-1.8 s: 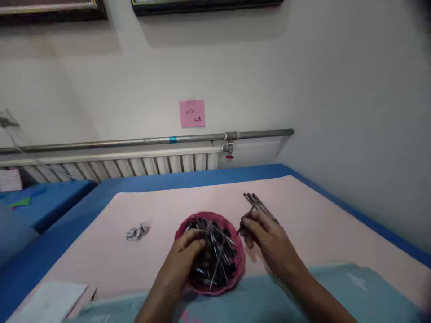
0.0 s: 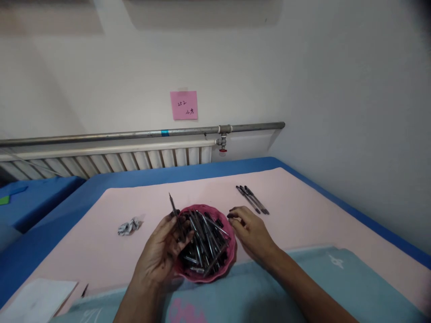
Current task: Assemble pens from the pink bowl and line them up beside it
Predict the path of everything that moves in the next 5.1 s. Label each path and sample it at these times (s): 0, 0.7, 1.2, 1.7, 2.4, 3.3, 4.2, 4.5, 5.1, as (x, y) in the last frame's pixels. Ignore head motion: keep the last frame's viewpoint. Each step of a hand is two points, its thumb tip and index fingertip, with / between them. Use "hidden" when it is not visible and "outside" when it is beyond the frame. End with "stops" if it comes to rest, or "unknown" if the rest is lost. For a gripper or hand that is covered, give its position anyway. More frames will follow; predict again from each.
clear-barrel black pen: (178, 219) (191, 222) (211, 232) (213, 234) (206, 236) (194, 231) (188, 225) (191, 225) (194, 229)
left hand: (179, 219)/(178, 215) (195, 225)/(193, 221) (210, 240)/(212, 236) (211, 241)/(213, 239) (210, 241)/(211, 238) (199, 232)/(200, 231) (191, 223)/(189, 221) (191, 223)/(189, 221) (195, 225)/(190, 224)
right hand: (231, 219)/(226, 220) (225, 214)/(220, 214) (231, 212)/(229, 208) (227, 218)/(226, 214) (217, 230)/(217, 219) (226, 252)/(218, 259) (218, 232)/(217, 229) (217, 232)/(217, 229) (222, 235)/(214, 231)

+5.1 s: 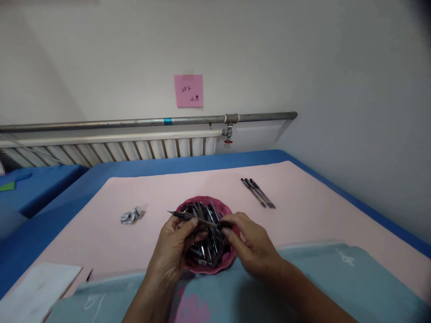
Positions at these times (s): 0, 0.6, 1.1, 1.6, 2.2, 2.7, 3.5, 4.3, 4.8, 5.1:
clear-barrel black pen: (198, 221) (198, 221) (197, 220) (199, 222) (199, 222) (197, 222) (198, 224) (225, 222) (225, 225) (226, 227)
left hand: (199, 217)/(194, 216) (202, 218)/(197, 214) (200, 217)/(197, 212) (196, 217)/(193, 218) (195, 215)/(192, 216) (198, 215)/(192, 217) (200, 217)/(197, 215) (199, 228)/(200, 235) (190, 251)/(190, 261) (191, 251)/(193, 260)
right hand: (228, 229)/(220, 224) (225, 230)/(220, 227) (222, 228)/(221, 226) (226, 232)/(221, 230) (226, 232)/(220, 226) (222, 235)/(218, 233) (217, 239)/(217, 238) (226, 227)/(216, 217) (224, 229)/(216, 220) (224, 230)/(214, 222)

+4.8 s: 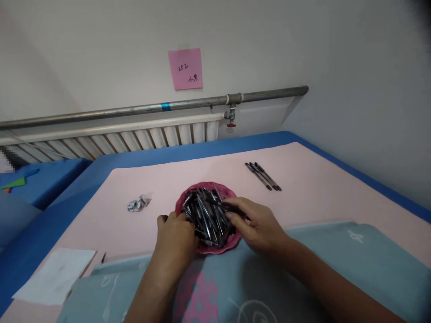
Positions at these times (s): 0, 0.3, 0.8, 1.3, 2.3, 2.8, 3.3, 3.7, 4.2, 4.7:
clear-barrel black pen: (230, 208) (231, 210) (228, 221) (228, 219) (224, 234) (226, 233) (224, 230) (224, 230) (225, 229) (229, 231)
black pen cap: hidden hidden (186, 197) (189, 197) (199, 195) (197, 197) (199, 200) stops
left hand: (196, 234)/(197, 243) (197, 234)/(200, 242) (188, 195)/(184, 198) (193, 196)/(190, 197) (202, 197)/(203, 197) (200, 199)/(200, 197) (203, 200)/(203, 197) (199, 195)/(202, 194) (204, 199)/(204, 199) (201, 203)/(203, 201)
right hand: (230, 212)/(220, 204) (229, 213)/(219, 206) (223, 224)/(213, 216) (222, 222)/(213, 215) (218, 223)/(212, 225) (218, 224)/(211, 227) (220, 222)/(212, 228) (219, 221)/(212, 227) (219, 221)/(212, 228) (222, 222)/(215, 226)

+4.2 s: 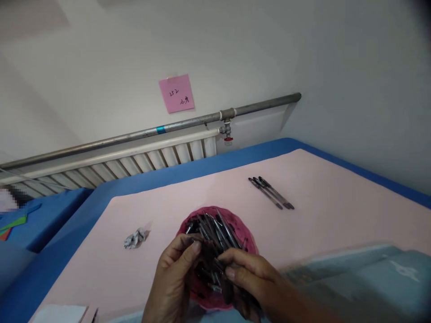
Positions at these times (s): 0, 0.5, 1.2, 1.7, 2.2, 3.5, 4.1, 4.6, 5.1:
clear-barrel black pen: (232, 276) (237, 281) (251, 259) (242, 253) (229, 249) (233, 254) (267, 195) (259, 195) (266, 200)
black pen cap: (197, 240) (198, 242) (189, 241) (185, 241) (192, 242) hidden hidden hidden hidden
left hand: (203, 240)/(204, 237) (200, 244)/(203, 240) (183, 256)/(192, 250) (183, 246)/(189, 240) (186, 247)/(194, 238) (202, 253)/(212, 246) (199, 249)/(200, 232) (138, 237)/(138, 227) unknown
right hand: (224, 266)/(217, 273) (227, 270)/(220, 272) (239, 244)/(233, 240) (232, 249)/(225, 245) (238, 255)/(224, 247) (241, 258)/(230, 257) (278, 202)/(267, 195) (265, 200)/(261, 200) (248, 233)/(238, 233)

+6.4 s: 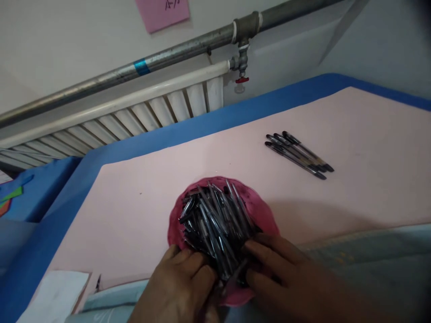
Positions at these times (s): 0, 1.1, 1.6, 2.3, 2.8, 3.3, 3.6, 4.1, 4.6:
crumpled ink-stained tissue: hidden hidden hidden hidden (150, 243) (114, 222) (126, 243) stops
left hand: (203, 288)/(215, 291) (207, 294)/(216, 300) (203, 291)/(215, 291) (184, 288)/(198, 291) (136, 246)/(134, 232) (109, 230)/(110, 225) (113, 229)/(113, 211) (165, 223)/(171, 208) (237, 240)/(235, 234)
right hand: (253, 272)/(252, 275) (244, 279)/(246, 281) (243, 282)/(246, 288) (238, 294)/(243, 297) (240, 279)/(237, 282) (247, 276)/(242, 274) (245, 280)/(238, 268) (289, 267)/(254, 252) (287, 261)/(260, 253)

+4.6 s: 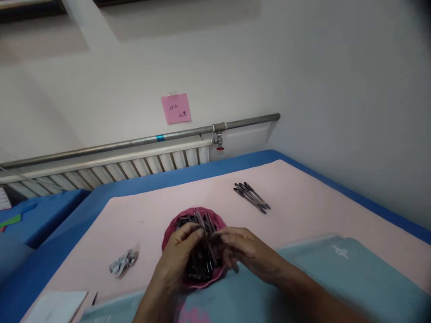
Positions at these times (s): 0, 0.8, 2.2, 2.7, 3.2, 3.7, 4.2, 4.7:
clear pen barrel: (197, 228) (156, 222) (158, 225) (177, 237) (178, 237) (196, 230) (198, 229) (199, 228)
thin black ink refill: hidden hidden hidden (206, 212) (222, 216) (215, 198) (213, 200) (208, 207)
left hand: (203, 228)/(204, 230) (156, 214)/(157, 215) (156, 215)/(159, 216) (181, 227)/(182, 224) (182, 227)/(183, 225) (193, 234)/(198, 230) stops
right hand: (220, 234)/(215, 240) (210, 220)/(204, 224) (184, 256)/(175, 264) (206, 210)/(207, 202) (209, 210)/(208, 203) (209, 203)/(212, 204) (207, 206)/(210, 210) (211, 201)/(210, 204)

